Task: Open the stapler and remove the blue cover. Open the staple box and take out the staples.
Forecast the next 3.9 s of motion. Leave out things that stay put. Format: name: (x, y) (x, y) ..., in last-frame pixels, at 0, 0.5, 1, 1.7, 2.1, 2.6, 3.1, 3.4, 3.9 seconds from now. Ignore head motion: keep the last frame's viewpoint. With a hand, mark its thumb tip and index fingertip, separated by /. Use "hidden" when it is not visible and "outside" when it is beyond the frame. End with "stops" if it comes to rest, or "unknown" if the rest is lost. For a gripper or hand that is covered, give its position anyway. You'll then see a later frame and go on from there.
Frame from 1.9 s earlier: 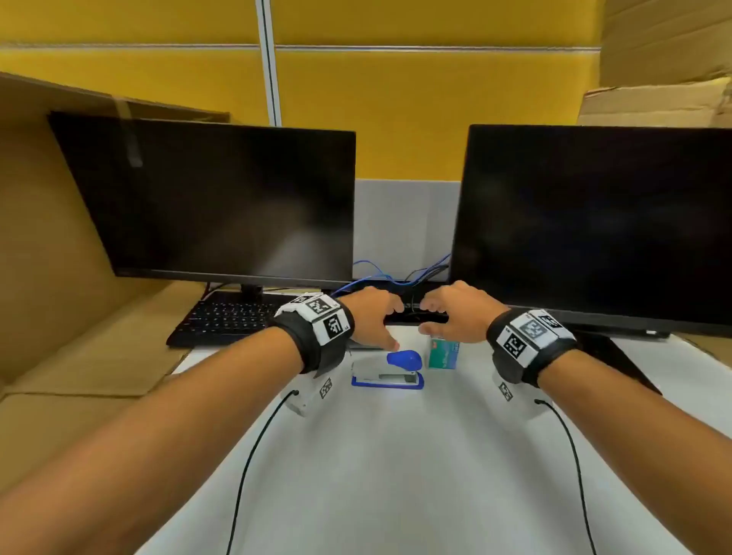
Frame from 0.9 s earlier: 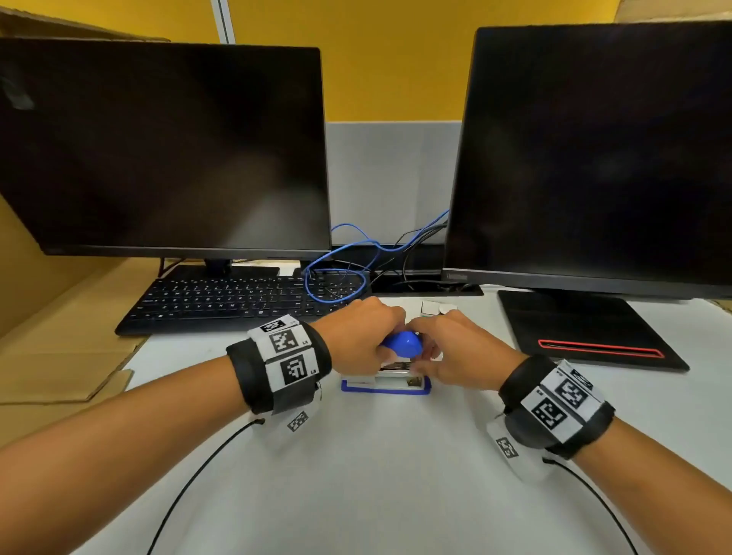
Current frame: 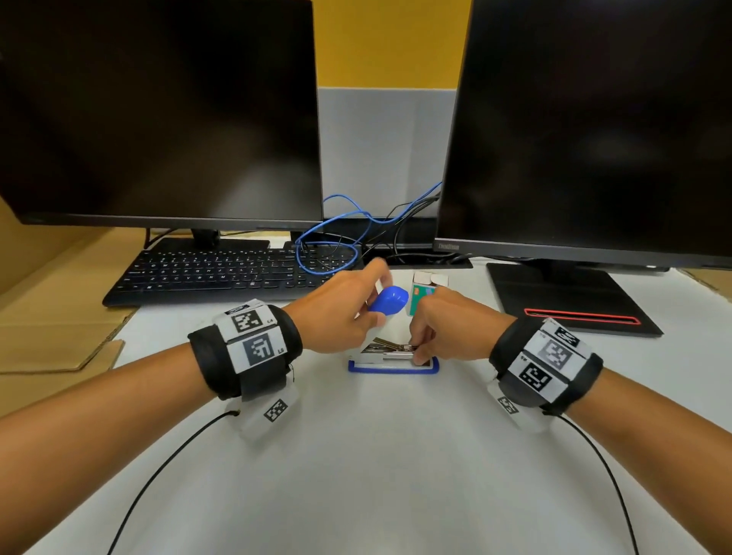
blue and white stapler: (392, 356) (391, 359) (388, 360) (386, 359) (385, 361) (393, 363) (402, 366) (417, 373) (418, 377)
small green staple box: (426, 294) (426, 294) (426, 294) (426, 294) (426, 294) (426, 294) (426, 298) (417, 309) (402, 345)
left hand: (382, 318)/(392, 292) (375, 318)/(402, 295) (363, 329)/(352, 301) (324, 347)/(323, 346) (320, 360)/(318, 359) (332, 363)/(346, 335) (366, 371)/(371, 364) (384, 376)/(387, 369) (400, 324)/(392, 313)
right hand: (410, 357)/(412, 351) (410, 360)/(414, 350) (409, 362)/(412, 351) (410, 361)/(415, 350) (411, 361)/(416, 351) (409, 350)/(432, 344) (426, 303)/(430, 272) (420, 306)/(417, 282) (404, 344)/(396, 314)

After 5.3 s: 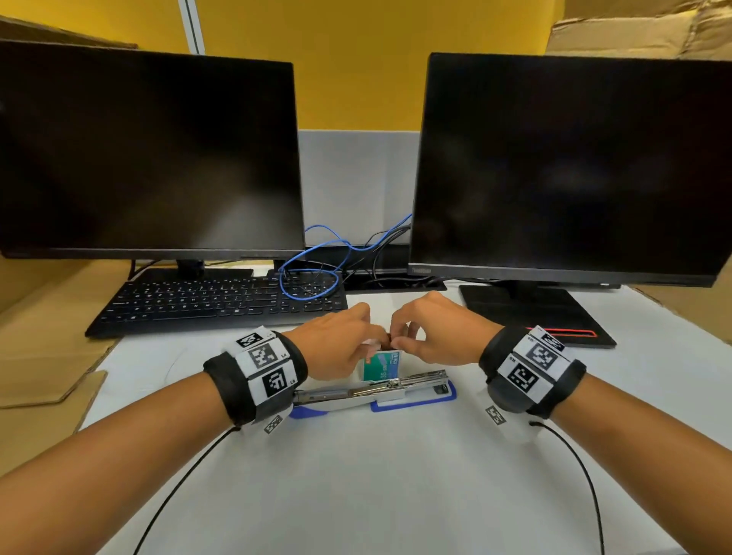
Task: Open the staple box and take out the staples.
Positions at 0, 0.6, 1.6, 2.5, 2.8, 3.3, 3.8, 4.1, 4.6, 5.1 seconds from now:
silver strip of staples: hidden (378, 338) hidden (375, 335) (368, 339) (370, 327) (376, 316) (376, 312) (387, 314) (394, 305)
left hand: (370, 349)/(386, 349) (373, 349)/(359, 349) (376, 348)/(356, 352) (367, 335)/(363, 336) (363, 326)/(362, 324) (368, 317)/(368, 313) (374, 321)/(373, 305) (374, 320)/(369, 305) (376, 322)/(371, 316) (386, 332)/(386, 326)
right hand: (392, 343)/(394, 346) (391, 338)/(392, 341) (381, 350)/(375, 352) (379, 346)/(373, 342) (376, 340)/(372, 336) (373, 330)/(369, 328) (379, 328)/(375, 321) (377, 323)/(375, 314) (392, 327)/(388, 320) (395, 318)/(394, 310)

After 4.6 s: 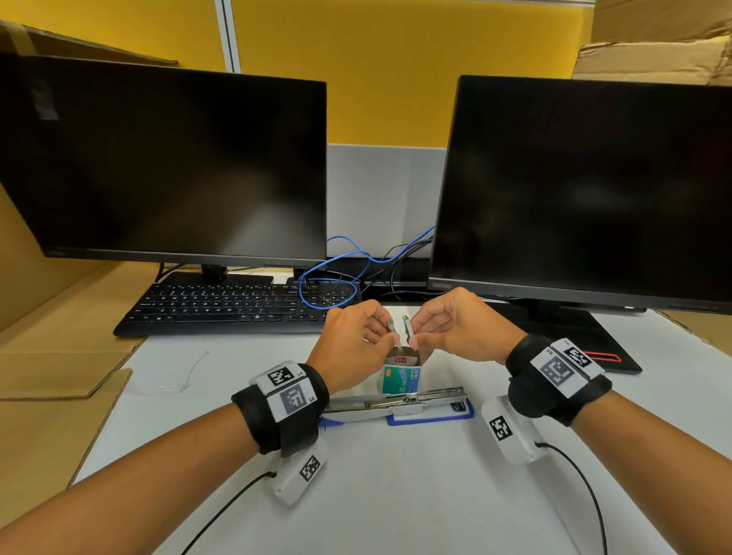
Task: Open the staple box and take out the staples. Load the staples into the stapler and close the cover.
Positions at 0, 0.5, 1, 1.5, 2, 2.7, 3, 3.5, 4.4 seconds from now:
silver strip of staples: (407, 327) (414, 319) (416, 319) (400, 358) (422, 390) (429, 396) (429, 396) hidden hidden
left hand: (396, 335)/(391, 328) (406, 345)/(406, 339) (408, 347)/(412, 345) (394, 364)/(398, 354) (398, 353)/(405, 319) (423, 396)/(424, 391) (419, 400)/(428, 399) (389, 420)/(383, 395) (383, 389)/(372, 362)
right hand: (411, 341)/(408, 334) (415, 331)/(415, 324) (417, 329)/(415, 322) (411, 368)/(402, 361) (431, 393)/(423, 387) (434, 395)/(429, 391) (430, 398)/(425, 389) (444, 405)/(431, 396) (441, 401)/(430, 396)

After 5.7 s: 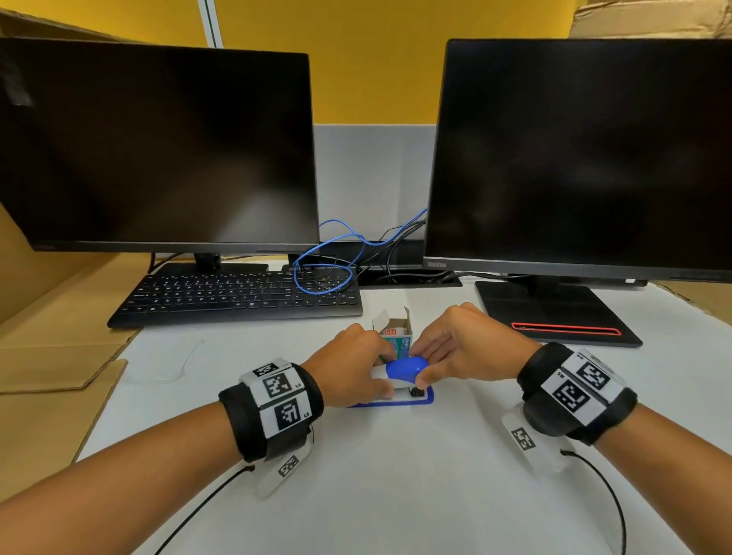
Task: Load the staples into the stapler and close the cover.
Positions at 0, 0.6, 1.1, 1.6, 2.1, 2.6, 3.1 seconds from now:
blue and white stapler: (396, 383) (387, 386) (387, 386) (386, 384) (384, 366) (384, 340) (384, 336)
small green staple box: (395, 339) (393, 339) (389, 340) (388, 339) (388, 329) (386, 304) (386, 299)
left hand: (397, 390)/(397, 365) (386, 340)/(376, 322) (402, 363)/(387, 335) (394, 386)/(388, 318) (390, 372)/(376, 297) (386, 339)/(376, 292) (387, 334)/(376, 288)
right hand: (415, 383)/(407, 358) (418, 334)/(411, 317) (399, 355)/(397, 327) (405, 377)/(396, 323) (399, 361)/(393, 320) (397, 335)/(391, 301) (398, 332)/(391, 298)

